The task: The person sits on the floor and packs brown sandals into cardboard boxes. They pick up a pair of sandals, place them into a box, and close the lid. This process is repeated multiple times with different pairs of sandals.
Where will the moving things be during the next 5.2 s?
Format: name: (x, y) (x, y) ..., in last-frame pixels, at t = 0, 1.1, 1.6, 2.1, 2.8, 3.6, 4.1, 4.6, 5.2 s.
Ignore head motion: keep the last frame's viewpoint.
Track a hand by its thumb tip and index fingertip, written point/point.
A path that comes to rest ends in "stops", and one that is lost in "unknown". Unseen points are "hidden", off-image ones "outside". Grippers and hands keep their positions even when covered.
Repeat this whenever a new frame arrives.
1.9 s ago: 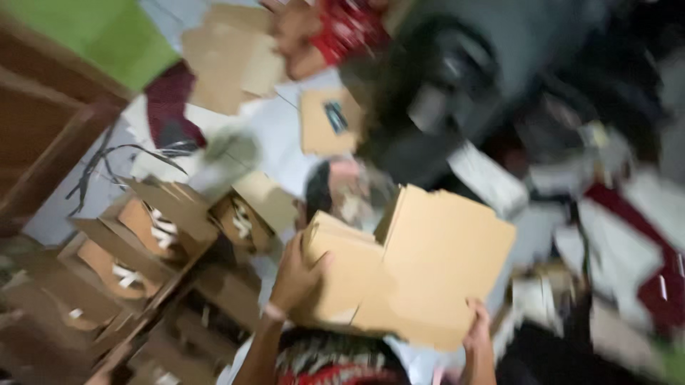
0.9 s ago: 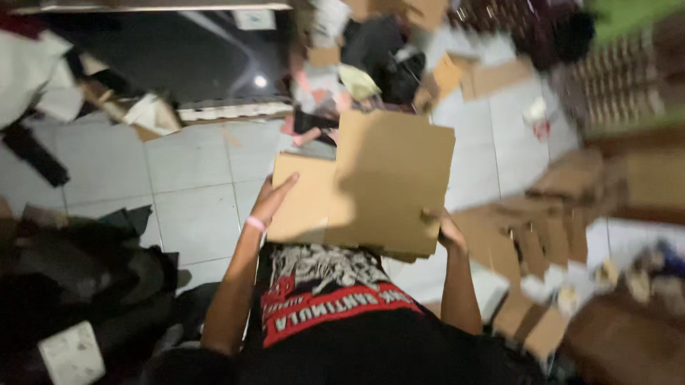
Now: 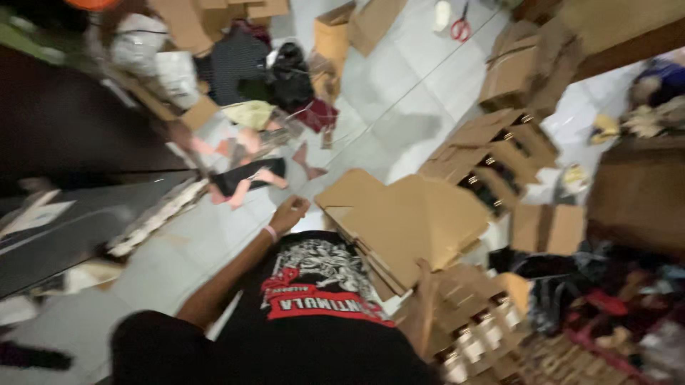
stack of flat cardboard box blanks: (401, 227) (402, 31) (342, 4) (350, 29) (344, 36) (314, 55) stops
left hand: (318, 209)/(310, 198) (392, 11)/(396, 19) outside/(355, 21) outside/(364, 30) (366, 16)/(363, 47) (385, 100)/(389, 117) (389, 104)/(390, 121) (395, 37)/(391, 27) (349, 1)/outside
right hand: (424, 258)/(433, 254) (431, 27)/outside outside outside outside outside (387, 0)/(384, 11) (378, 5)/(363, 14) outside

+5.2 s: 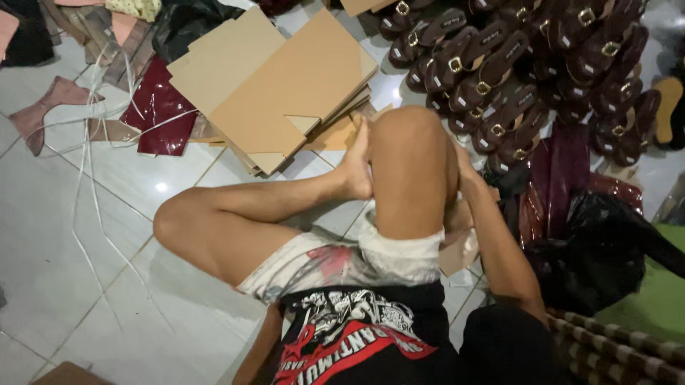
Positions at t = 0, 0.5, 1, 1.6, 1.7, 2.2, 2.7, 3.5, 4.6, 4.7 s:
brown cardboard shoe box: hidden hidden hidden hidden hidden (268, 73) (266, 69) (265, 47) stops
left hand: (366, 109)/(414, 125) (355, 106)/(404, 130) (351, 102)/(383, 112) (288, 150)/(293, 114) (287, 148)/(300, 117) (319, 140)/(328, 106) (281, 136)/(219, 111) (261, 107)/(249, 80) (267, 105)/(247, 92) (265, 102)/(242, 90)
right hand: (442, 131)/(424, 129) (441, 148)/(444, 145) (361, 109)/(368, 97) (329, 141)/(324, 131) (328, 140)/(323, 131) (334, 123)/(325, 111) (337, 98)/(339, 84) (292, 71)/(290, 57) (307, 35)/(297, 17) (304, 50)/(296, 17)

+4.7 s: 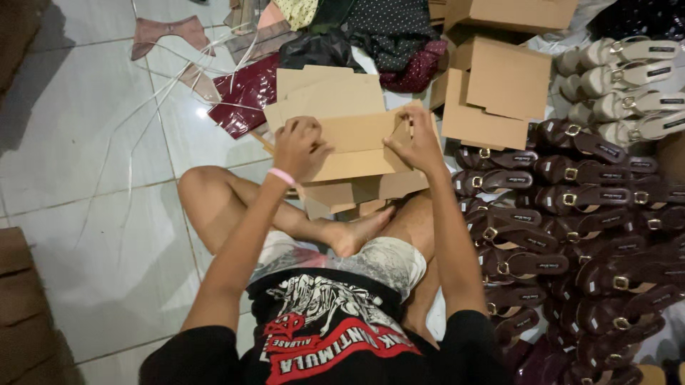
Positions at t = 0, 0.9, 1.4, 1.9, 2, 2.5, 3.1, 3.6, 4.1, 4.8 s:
brown cardboard shoe box: (351, 141) (355, 136) (370, 144) (370, 144) (370, 144) (370, 144) (370, 144) (370, 144) (370, 144) (359, 139)
brown wedge sandal with buckle: hidden hidden (575, 142) (564, 143) (568, 144) (477, 159) (375, 151) (376, 145) (378, 138) (358, 138)
brown wedge sandal with buckle: hidden hidden (581, 177) (581, 177) (582, 174) (519, 182) (478, 216) (438, 223) (410, 213) (411, 225)
left hand: (329, 149)/(319, 130) (289, 100)/(287, 111) (232, 166)/(239, 163) (241, 172)/(252, 172) (237, 169)/(244, 167) (425, 191)/(419, 164) (348, 157)/(352, 127) (350, 152)/(353, 123) (353, 143)/(350, 118) (337, 187)/(341, 177)
right hand: (387, 137)/(400, 111) (401, 181)/(408, 162) (527, 181)/(561, 176) (546, 139)/(566, 140) (557, 144)/(573, 145) (459, 198)/(482, 190) (475, 262)/(494, 226) (468, 271)/(475, 227) (437, 255)/(438, 220) (445, 265)/(444, 232)

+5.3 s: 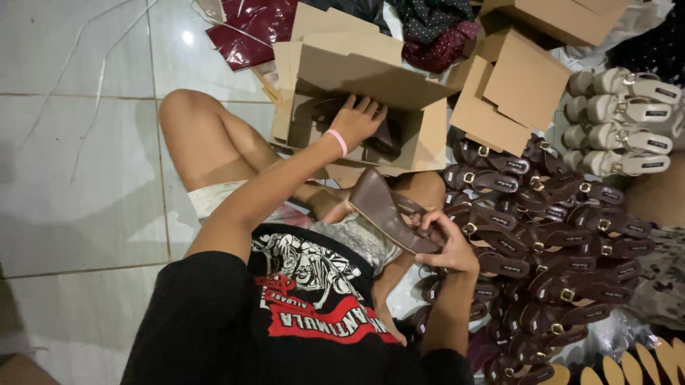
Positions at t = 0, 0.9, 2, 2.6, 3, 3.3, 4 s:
brown wedge sandal with buckle: (362, 126) (354, 112) (352, 117) (355, 116) (355, 116) (353, 114) (352, 119)
brown wedge sandal with buckle: (390, 214) (382, 180) (345, 146) stops
left hand: (370, 124)/(383, 106) (337, 184)/(370, 138) (305, 156)/(318, 116) (324, 121)/(321, 107) (334, 117)/(326, 111) (332, 115)/(325, 111) (327, 121)/(324, 101)
right hand: (417, 261)/(424, 229) (411, 218)/(416, 187) (376, 165)/(375, 132) (382, 170)/(372, 139) (378, 174)/(371, 142) (379, 174)/(368, 141) (376, 171)/(363, 137)

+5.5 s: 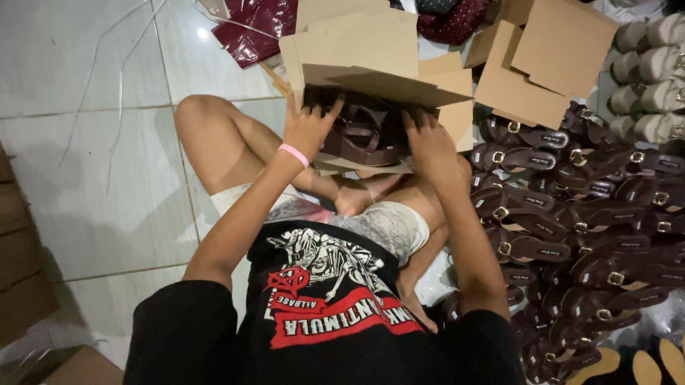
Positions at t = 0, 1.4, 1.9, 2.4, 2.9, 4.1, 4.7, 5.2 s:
brown cardboard shoe box: (372, 120) (372, 120) (378, 120) (379, 109) (386, 91) (384, 88) (382, 103) (383, 104)
brown wedge sandal with buckle: (366, 112) (372, 113) (372, 113) (377, 92) (377, 92) (377, 92) hidden hidden
brown wedge sandal with buckle: (362, 144) (366, 147) (371, 145) (366, 119) (366, 119) (366, 119) hidden hidden
left hand: (319, 139)/(340, 97) (352, 124)/(345, 100) (355, 128)/(349, 96) (309, 128)/(308, 89) (322, 118)/(323, 74) (337, 121)/(321, 62) (330, 118)/(304, 65) (348, 132)/(354, 121)
right hand: (411, 153)/(406, 108) (400, 143)/(389, 119) (401, 141)/(395, 118) (438, 144)/(452, 114) (413, 147)/(431, 97) (400, 109)/(426, 86) (377, 119)/(358, 88) (399, 151)/(383, 125)

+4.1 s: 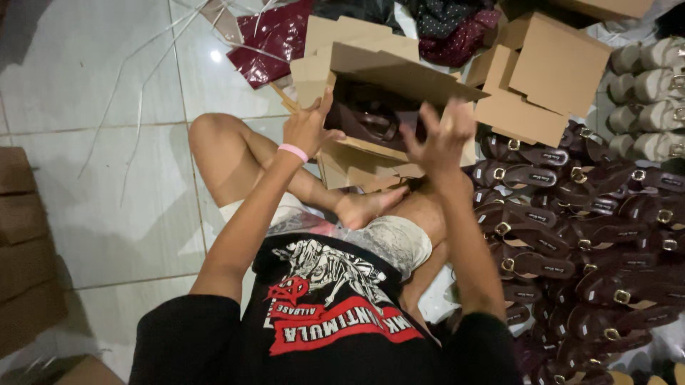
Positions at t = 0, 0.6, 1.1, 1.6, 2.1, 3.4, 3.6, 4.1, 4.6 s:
brown cardboard shoe box: (385, 107) (384, 120) (385, 120) (382, 119) (372, 123) (105, 302) (105, 302) hidden hidden
brown cardboard shoe box: hidden hidden hidden hidden hidden (386, 120) (386, 120) (392, 107) (363, 119)
left hand: (342, 138)/(328, 83) (335, 135)/(312, 85) (352, 148)/(358, 137) (346, 150)/(359, 142) (348, 162)/(353, 149) (324, 158)/(337, 139) (364, 180)/(392, 180) (341, 194)/(352, 168) (306, 114)/(302, 85)
right hand: (402, 127)/(426, 106) (380, 136)/(362, 107) (402, 166)/(386, 141) (406, 164)/(399, 153) (411, 161)/(420, 124) (332, 198)/(330, 189) (382, 196)/(383, 189) (408, 185)/(416, 167) (377, 141)/(398, 146)

